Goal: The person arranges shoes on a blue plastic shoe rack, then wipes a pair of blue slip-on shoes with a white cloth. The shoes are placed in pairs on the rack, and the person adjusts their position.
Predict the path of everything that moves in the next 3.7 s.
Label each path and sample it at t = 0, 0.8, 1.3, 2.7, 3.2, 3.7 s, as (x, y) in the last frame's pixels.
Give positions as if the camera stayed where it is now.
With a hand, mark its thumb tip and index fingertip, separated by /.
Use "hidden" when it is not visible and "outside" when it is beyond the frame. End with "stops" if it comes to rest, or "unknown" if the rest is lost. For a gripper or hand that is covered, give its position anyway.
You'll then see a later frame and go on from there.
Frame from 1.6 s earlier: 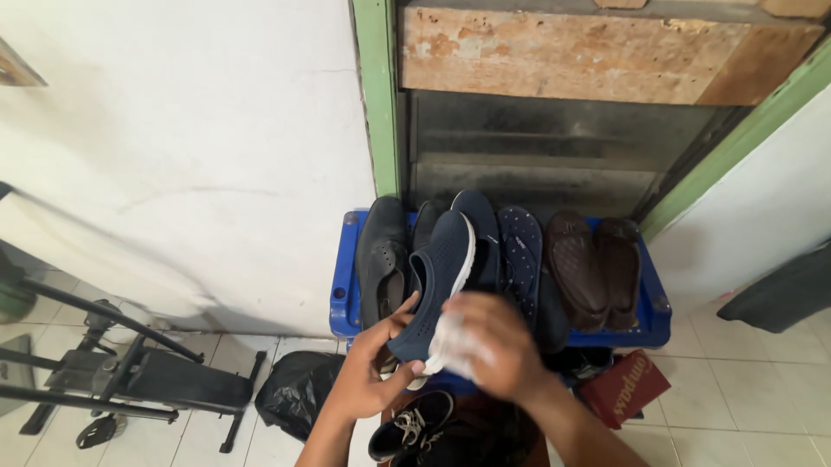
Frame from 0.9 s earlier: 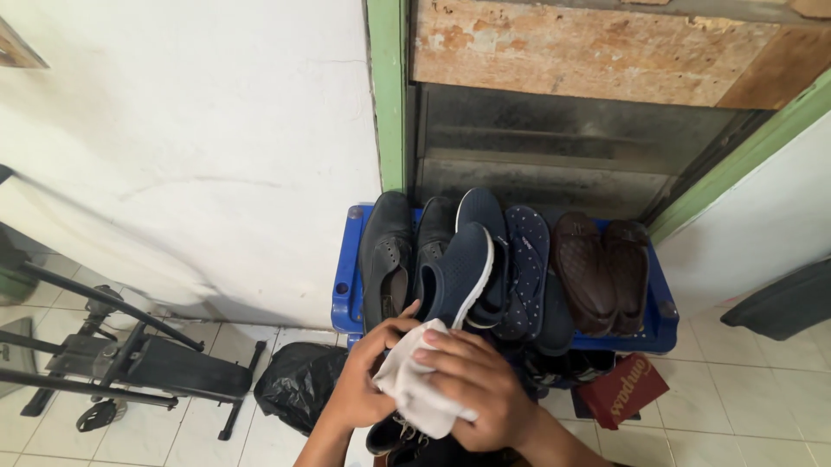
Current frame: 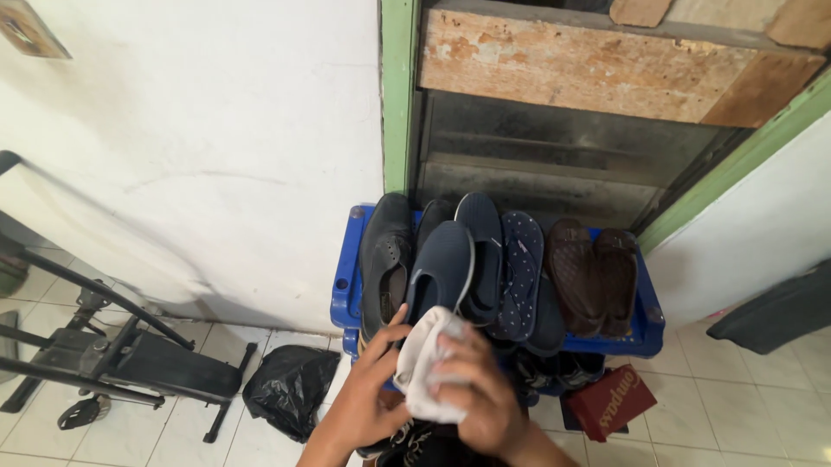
navy slip-on shoe with white sole: (438, 292) (464, 317) (416, 278) (406, 304) (392, 289) (390, 256)
white cloth: (430, 365) (511, 253) (465, 344) (432, 348) (545, 276) (543, 280)
left hand: (430, 393)/(426, 367) (432, 401)/(438, 397) (412, 363)/(398, 358) (352, 356)/(368, 331) (403, 382)/(388, 372) (407, 349)/(401, 344)
right hand: (428, 401)/(434, 393) (538, 272)/(521, 238) (475, 347)/(464, 328) (460, 386)/(440, 364) (568, 275)/(560, 252) (478, 327)/(478, 318)

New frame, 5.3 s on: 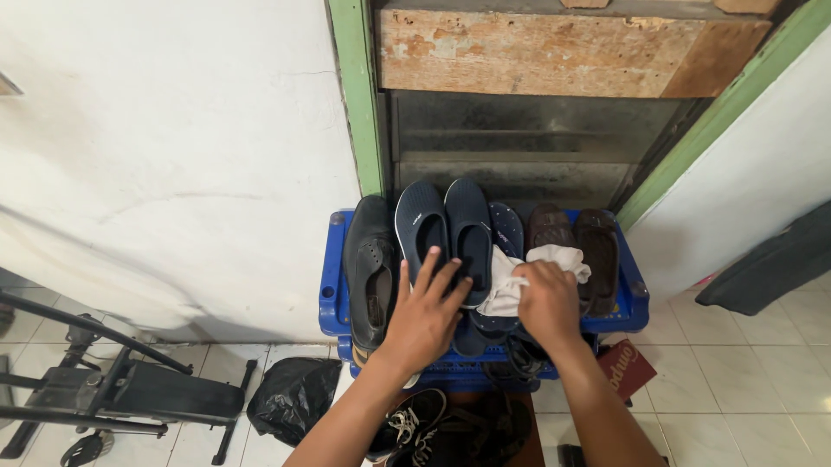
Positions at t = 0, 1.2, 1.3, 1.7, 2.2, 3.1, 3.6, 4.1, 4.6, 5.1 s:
navy slip-on shoe with white sole: (470, 240) (488, 281) (485, 285) (464, 339) (453, 314) (465, 319) (448, 304) (455, 262) (484, 230) (469, 236)
white cloth: (530, 275) (477, 362) (484, 352) (601, 265) (514, 356) (583, 274) (457, 412) (500, 392) (516, 324) (510, 333)
left hand: (457, 316)/(470, 279) (440, 372)/(431, 368) (427, 382)/(421, 375) (373, 376)/(380, 374) (393, 379)/(395, 385) (404, 383)/(404, 385) (400, 357)/(401, 352) (457, 366)/(468, 359) (448, 338)/(438, 282) (462, 340)/(454, 288)
right hand: (525, 286)/(516, 279) (496, 346)/(490, 327) (505, 325)/(504, 304) (534, 271)/(523, 267) (527, 316)/(509, 293) (629, 258)/(629, 249) (462, 431)/(452, 413) (480, 378)/(481, 343) (490, 308)/(492, 278) (501, 299)/(489, 277)

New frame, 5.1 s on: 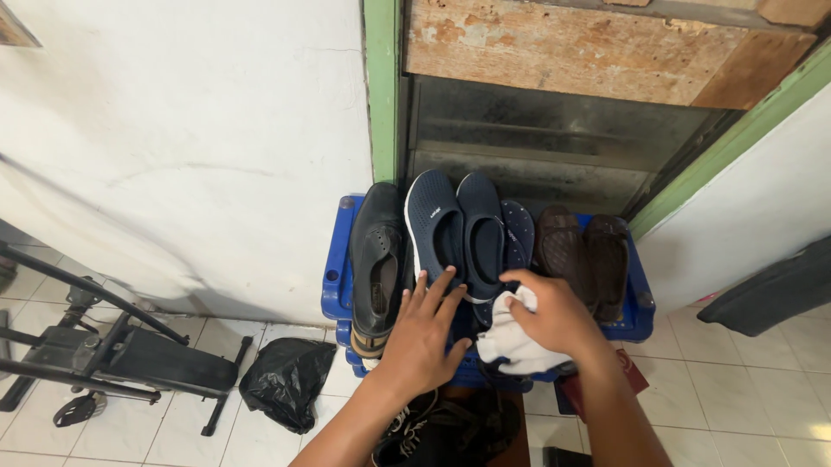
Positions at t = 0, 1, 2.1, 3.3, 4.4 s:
white cloth: (517, 337) (444, 381) (455, 347) (470, 388) (446, 339)
left hand: (467, 341)/(463, 288) (432, 363)/(425, 373) (416, 338)/(409, 319) (474, 393)/(462, 350) (427, 347)/(420, 334)
right hand: (509, 302)/(499, 279) (482, 354)/(473, 332) (510, 333)/(510, 320) (458, 375)/(464, 361) (445, 352)/(444, 343)

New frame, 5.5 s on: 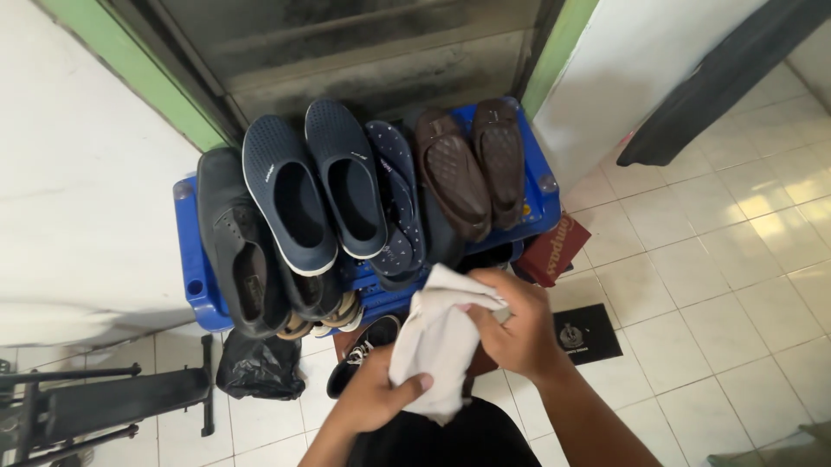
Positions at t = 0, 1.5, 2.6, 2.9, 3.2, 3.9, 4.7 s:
white cloth: (439, 340) (449, 160) stops
black sneaker with white laces: (361, 355) (361, 355) (338, 344) (318, 366) (296, 358) (283, 339) (265, 348)
black sneaker with white laces: (318, 434) (318, 434) (334, 378) (324, 420) (314, 382) (300, 337) (289, 342)
left hand: (426, 373)/(428, 355) (354, 405)/(359, 396) (331, 404)/(328, 376) (328, 403)/(322, 405) (319, 393)/(314, 393) (351, 340)/(315, 319) (338, 358)/(334, 350)
right hand: (461, 304)/(466, 284) (455, 359)/(450, 364) (372, 413)/(387, 391) (400, 457)/(407, 437) (386, 420)/(391, 405) (358, 336)/(362, 311) (360, 333)/(373, 309)

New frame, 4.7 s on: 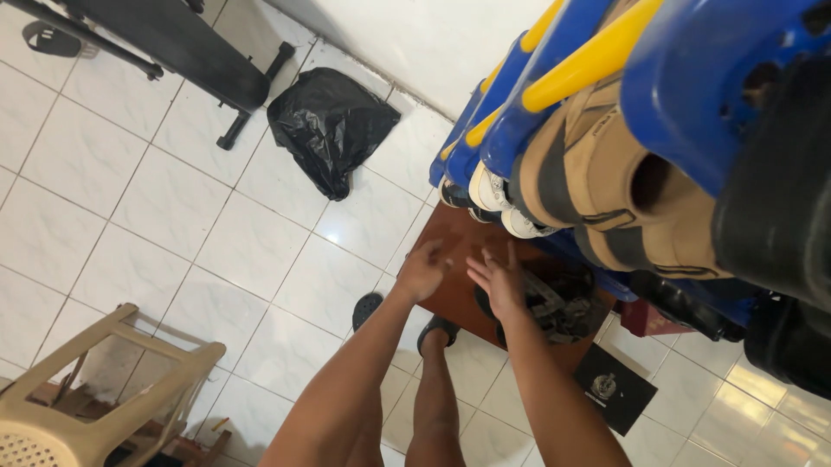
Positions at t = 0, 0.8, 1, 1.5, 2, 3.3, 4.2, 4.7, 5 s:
left hand: (452, 260)/(442, 241) (414, 292)/(412, 271) (353, 376)/(358, 364) outside outside outside outside/(599, 410) outside/(582, 420) outside/(620, 446)
right hand: (487, 255)/(511, 240) (499, 356)/(497, 342) (495, 363)/(490, 353) outside outside outside (557, 393)/(535, 352) (671, 433)/(651, 398) (612, 434)/(599, 402)

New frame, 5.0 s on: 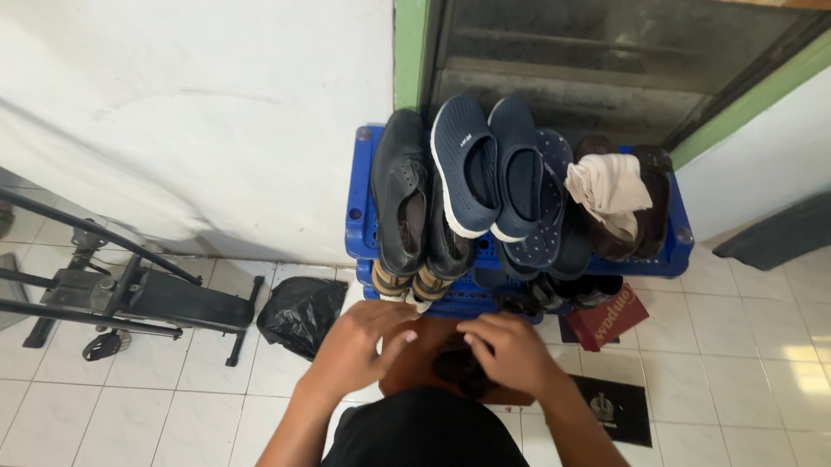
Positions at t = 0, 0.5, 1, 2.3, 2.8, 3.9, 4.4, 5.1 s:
left hand: (414, 333)/(418, 315) (411, 331)/(413, 315) (398, 345)/(401, 331) (403, 347)/(408, 341) (400, 351)/(406, 345) (413, 354)/(414, 309) (397, 356)/(392, 314) (405, 360)/(404, 322)
right hand: (470, 337)/(458, 326) (519, 293)/(508, 284) (566, 252)/(555, 250) (486, 298)/(473, 301) (481, 304)/(469, 306) (503, 292)/(515, 252) (492, 295)/(506, 255) (490, 299)/(500, 260)

